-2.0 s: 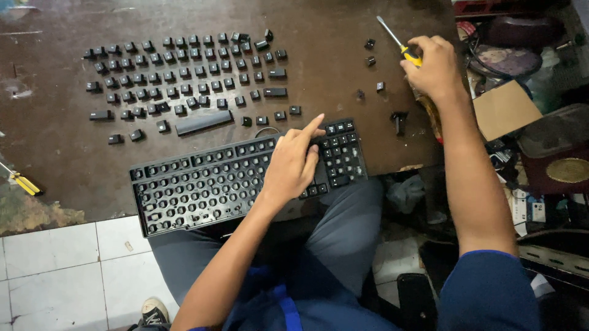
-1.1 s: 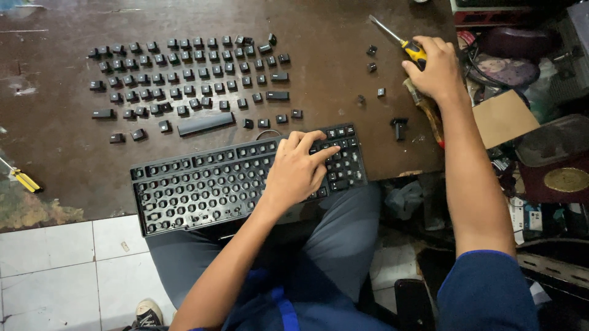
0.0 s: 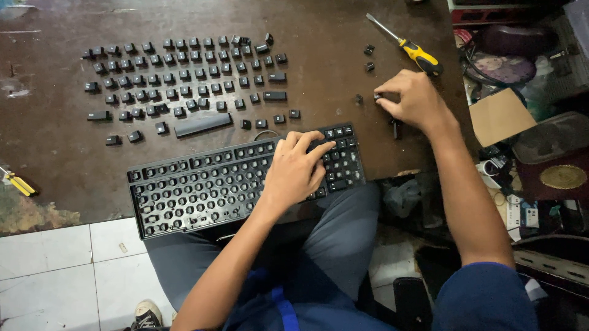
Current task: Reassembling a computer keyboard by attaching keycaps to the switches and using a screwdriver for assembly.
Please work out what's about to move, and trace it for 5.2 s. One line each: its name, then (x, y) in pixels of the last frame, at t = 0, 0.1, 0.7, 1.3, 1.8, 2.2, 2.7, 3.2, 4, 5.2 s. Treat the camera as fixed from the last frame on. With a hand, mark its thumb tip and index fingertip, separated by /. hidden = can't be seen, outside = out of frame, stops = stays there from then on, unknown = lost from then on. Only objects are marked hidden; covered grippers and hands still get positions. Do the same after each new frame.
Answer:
small black keycap: (377, 97) (366, 119) (344, 150) (340, 155) (346, 157) stops
right hand: (379, 102)/(376, 93) (367, 124)/(363, 115) (346, 159)/(343, 156) (341, 159)/(340, 153) (343, 159)/(341, 153) stops

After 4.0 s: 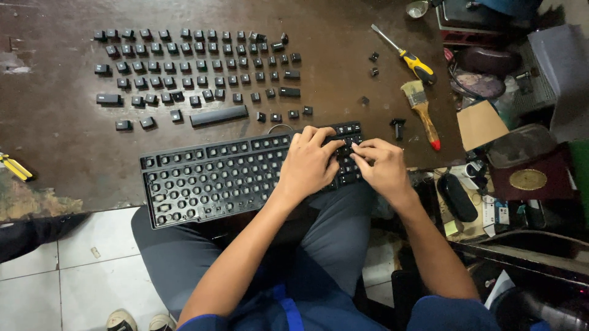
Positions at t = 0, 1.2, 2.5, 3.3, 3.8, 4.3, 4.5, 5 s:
small black keycap: (374, 56) (374, 56) (371, 53) (359, 151) (348, 161) (362, 144) (380, 97) hidden
left hand: (333, 161)/(340, 145) (333, 162)/(339, 146) (331, 152)/(343, 131) (332, 152)/(337, 141) (332, 154)/(338, 145) stops
right hand: (354, 154)/(353, 148) (355, 154)/(354, 147) (366, 56)/(370, 52) (364, 153)/(360, 146) (352, 162)/(348, 157) (362, 148)/(363, 139) (379, 103)/(379, 91) (363, 107)/(363, 101)

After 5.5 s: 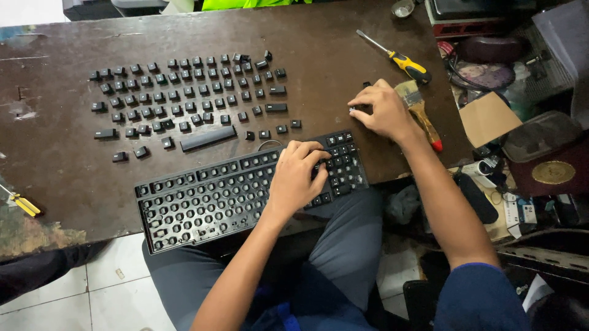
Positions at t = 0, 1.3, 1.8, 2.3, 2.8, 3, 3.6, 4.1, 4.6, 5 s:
small black keycap: (352, 109) (349, 170) (352, 170) (356, 173) (356, 169) (343, 171) (268, 171) (273, 160) (267, 168) (273, 171)
left hand: (323, 166)/(328, 159) (321, 178)/(327, 163) (339, 207)/(330, 178) (300, 191)/(301, 169) (274, 173)/(275, 158) (268, 175)/(270, 163) (275, 168)/(268, 136) (273, 170)/(272, 156) (269, 174)/(267, 171) (274, 165)/(272, 164)
right hand: (352, 115)/(351, 104) (351, 171)/(352, 166) (354, 174)/(354, 163) (357, 173)/(359, 167) (354, 173)/(358, 162) (344, 176)/(345, 165) (273, 171)/(273, 158) (281, 160)/(283, 154) (309, 146)/(309, 144) (277, 179)/(271, 165)

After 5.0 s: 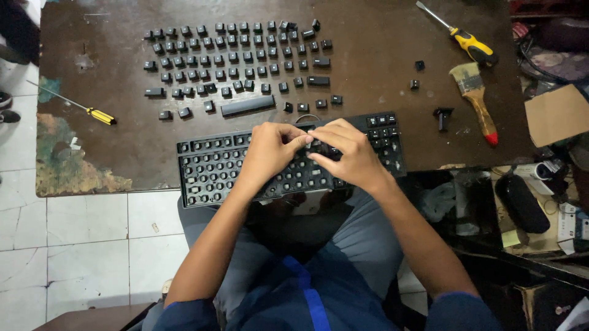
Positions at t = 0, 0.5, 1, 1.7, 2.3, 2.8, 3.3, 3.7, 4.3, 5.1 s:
small black keycap: (414, 84) (414, 84) (414, 84) (414, 84) (414, 84) (414, 84) (414, 84) (414, 84) (405, 102) (378, 157)
left hand: (311, 136)/(309, 136) (305, 139)/(305, 132) (299, 152)/(300, 144) (301, 153)/(300, 141) (301, 153)/(300, 141) (301, 154)/(299, 142) (299, 157)/(299, 145) (300, 157)/(300, 142) (358, 166)/(362, 147) (360, 165)/(363, 146)
right hand: (312, 150)/(308, 135) (311, 146)/(305, 135) (312, 148)/(307, 140) (308, 147)/(305, 139) (341, 128)/(341, 117) (316, 147)/(310, 139) (314, 155)/(308, 151) (402, 101)/(385, 94) (407, 111)/(406, 100) (380, 160)/(376, 157)

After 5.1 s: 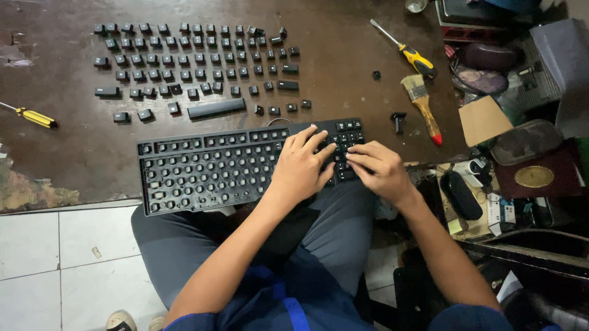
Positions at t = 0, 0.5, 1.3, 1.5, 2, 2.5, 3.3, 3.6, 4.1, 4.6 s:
small black keycap: (348, 158) (349, 158) (347, 157) (347, 157) (347, 160) (360, 110) stops
small black keycap: (376, 75) (376, 75) (376, 75) (376, 75) (376, 75) (376, 75) (369, 83) (370, 80) (370, 83) (328, 132)
left hand: (331, 166)/(333, 148) (331, 166)/(334, 148) (330, 163)/(333, 149) (330, 163)/(333, 148) (329, 162)/(333, 147) (329, 163)/(333, 147) (330, 160)/(334, 145) (330, 160)/(335, 146) (298, 126)/(305, 108) (265, 148)/(269, 137)
right hand: (350, 161)/(347, 158) (351, 161)/(348, 156) (349, 158)/(345, 157) (347, 159)/(345, 157) (347, 160)/(347, 161) (361, 115)/(359, 107) (369, 79)/(366, 78) (378, 77)/(370, 67) (369, 88)/(368, 79) (327, 131)/(327, 122)

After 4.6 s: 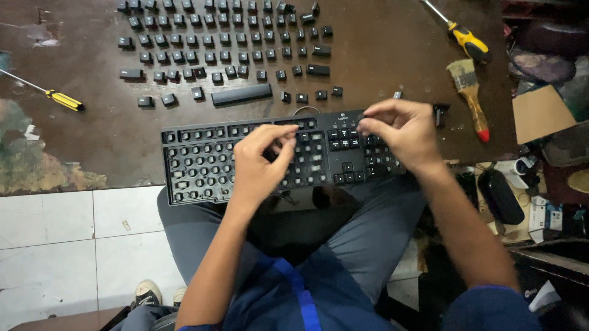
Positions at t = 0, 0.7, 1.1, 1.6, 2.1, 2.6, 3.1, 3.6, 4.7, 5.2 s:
small black keycap: (363, 123) (330, 160) (317, 170) (303, 155) (298, 155) (275, 139) (281, 140) (283, 141) hidden hidden
left hand: (293, 139)/(298, 128) (331, 168)/(334, 152) (325, 180)/(324, 158) (300, 164)/(300, 147) (296, 163)/(297, 148) (271, 148)/(275, 137) (278, 146)/(283, 140) (282, 142)/(284, 143) (284, 157)/(285, 146) (280, 144)/(282, 136)
right hand: (361, 123)/(362, 112) (336, 159)/(337, 153) (324, 169)/(319, 144) (317, 156)/(309, 141) (304, 157)/(301, 149) (327, 115)/(325, 108) (326, 128)/(322, 125) (326, 126)/(322, 125) (319, 61)/(314, 52) (325, 80)/(319, 73)

